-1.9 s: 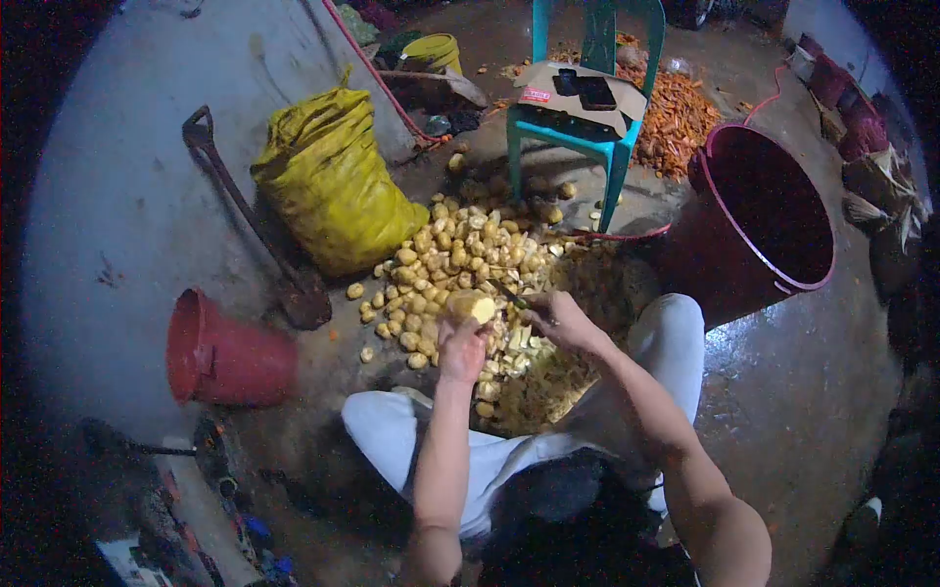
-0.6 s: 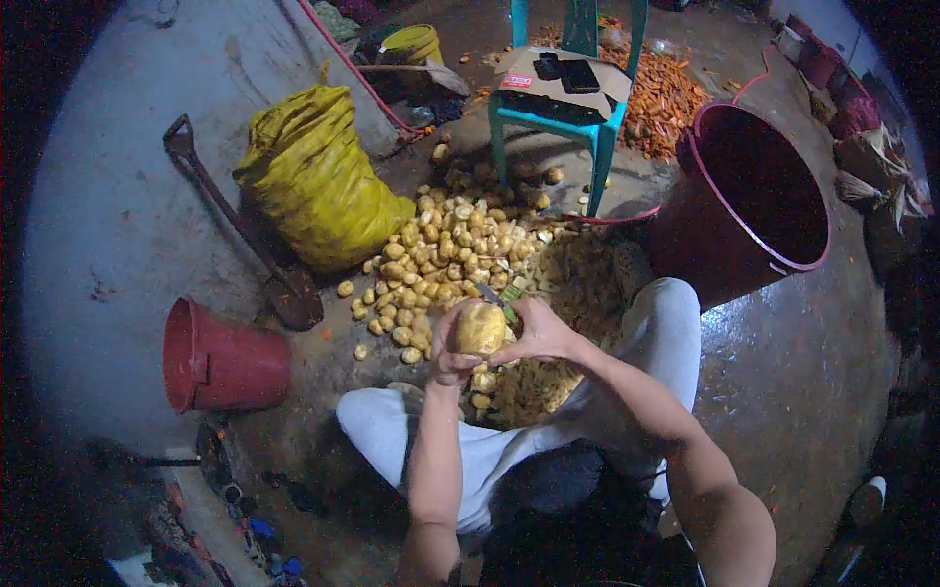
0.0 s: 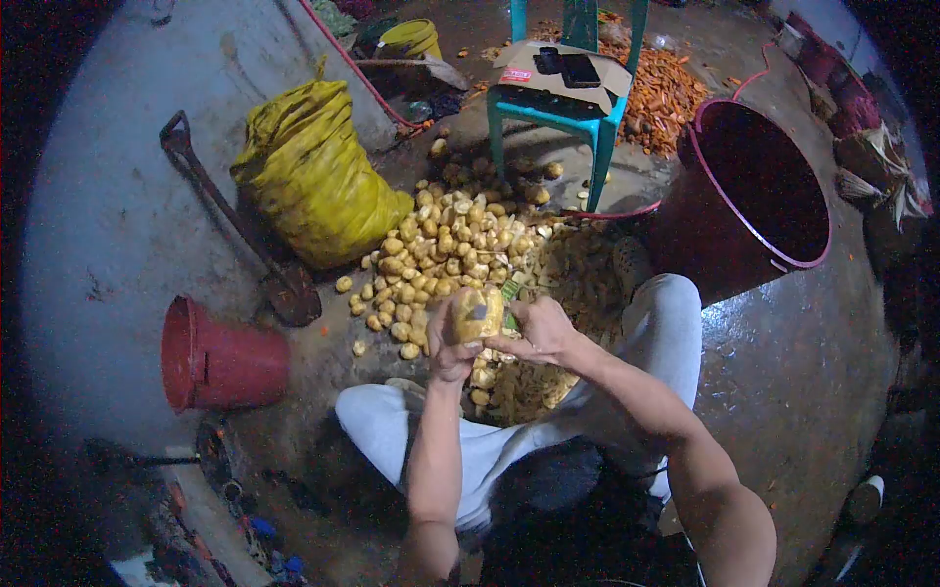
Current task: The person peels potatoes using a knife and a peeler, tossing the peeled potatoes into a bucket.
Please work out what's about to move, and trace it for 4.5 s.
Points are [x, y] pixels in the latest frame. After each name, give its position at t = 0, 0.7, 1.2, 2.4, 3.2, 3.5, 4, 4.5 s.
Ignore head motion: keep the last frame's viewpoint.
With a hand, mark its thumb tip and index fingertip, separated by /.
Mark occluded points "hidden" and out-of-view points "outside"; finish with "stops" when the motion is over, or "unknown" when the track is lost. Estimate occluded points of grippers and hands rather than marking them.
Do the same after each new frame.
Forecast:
green-handled knife: [489, 316] [500, 296] [487, 328] [482, 328] [499, 292] [492, 309] [498, 291] [492, 308]
right hand: [487, 347]/[514, 323] [490, 356]/[498, 311] [486, 345]/[513, 323] [489, 342]/[513, 321] [490, 354]/[515, 308] [487, 348]/[516, 322] [490, 351]/[512, 302] [487, 355]/[510, 322]

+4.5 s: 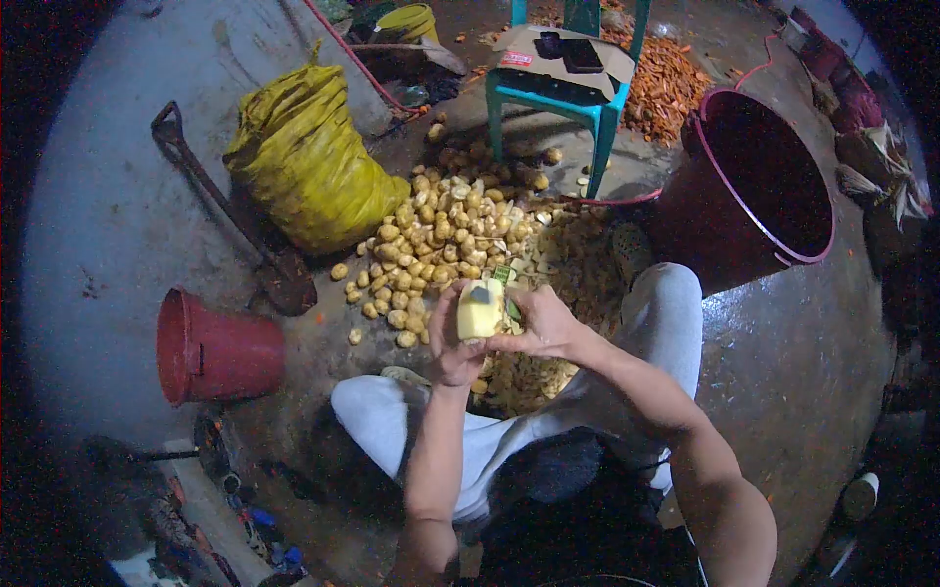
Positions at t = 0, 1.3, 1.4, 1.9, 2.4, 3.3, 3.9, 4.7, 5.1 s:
green-handled knife: [492, 298] [481, 319] [486, 316] [498, 280] [490, 311] [492, 294] [497, 286] [501, 296] [508, 286]
right hand: [487, 347]/[511, 312] [487, 334]/[517, 315] [487, 334]/[512, 317] [493, 346]/[512, 297] [485, 345]/[500, 310] [491, 351]/[507, 308] [491, 348]/[509, 298] [493, 316]/[516, 313] [497, 327]/[524, 301]

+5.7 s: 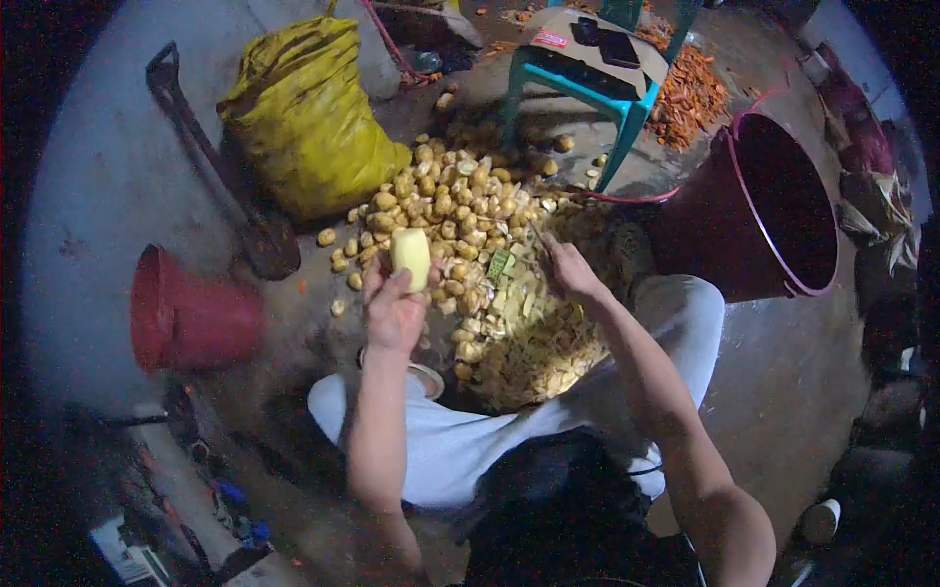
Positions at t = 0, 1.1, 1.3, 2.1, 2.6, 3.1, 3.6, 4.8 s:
large potato: [410, 258] [375, 247] [389, 248] [461, 255] [482, 278] [478, 282] [503, 299] [511, 305]
green-handled knife: [540, 239] [497, 249] [499, 258] [547, 238] [529, 274] [550, 262] [573, 241] [591, 223]
green vegetable peeler: [498, 264] [491, 278] [492, 285] [537, 265] [514, 289] [537, 286] [532, 281] [536, 261]
left hand: [403, 270]/[398, 241] [366, 242]/[371, 229] [383, 246]/[382, 228] [468, 264]/[447, 247] [496, 287]/[464, 270] [482, 288]/[462, 256] [512, 330]/[501, 279] [501, 327]/[503, 278]
right hand: [548, 236]/[554, 274] [486, 263]/[512, 248] [495, 269]/[510, 251] [541, 267]/[547, 232] [530, 305]/[537, 274] [542, 292]/[545, 256] [538, 291]/[546, 255] [551, 268]/[562, 235]

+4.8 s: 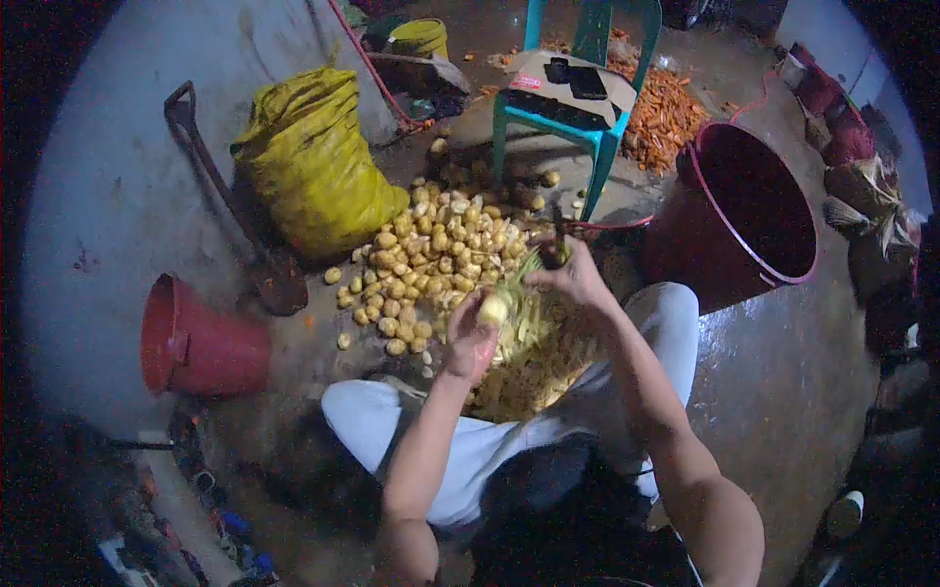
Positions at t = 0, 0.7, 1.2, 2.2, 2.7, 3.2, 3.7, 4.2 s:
green-handled knife: [560, 238] [571, 229] [575, 229] [558, 240] [565, 232] [568, 228] [559, 238] [574, 223]
green vegetable peeler: [519, 279] [530, 267] [530, 268] [515, 285] [522, 270] [527, 266] [518, 279] [531, 263]

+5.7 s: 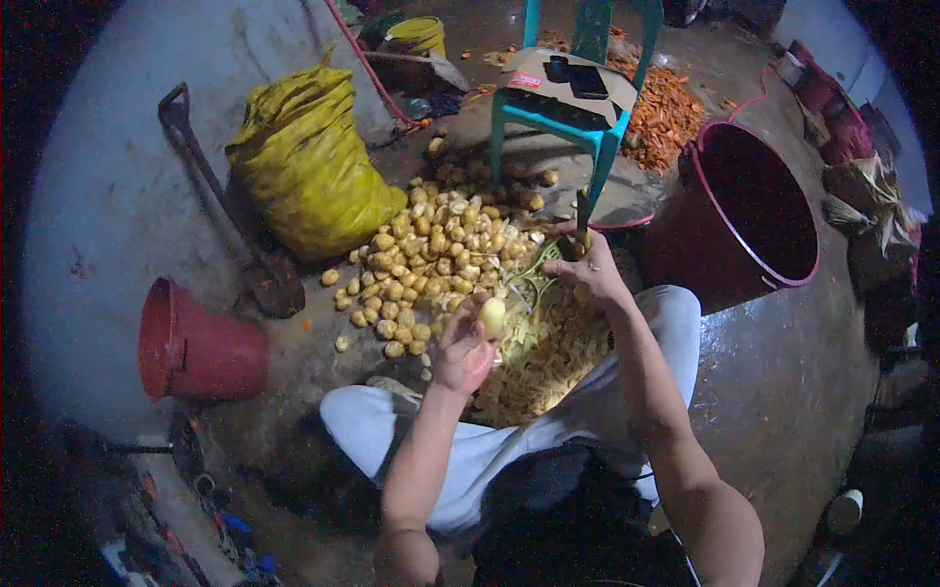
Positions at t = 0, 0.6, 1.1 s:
left hand: [479, 325]/[484, 298] [505, 337]/[492, 311] [458, 307]/[488, 306]

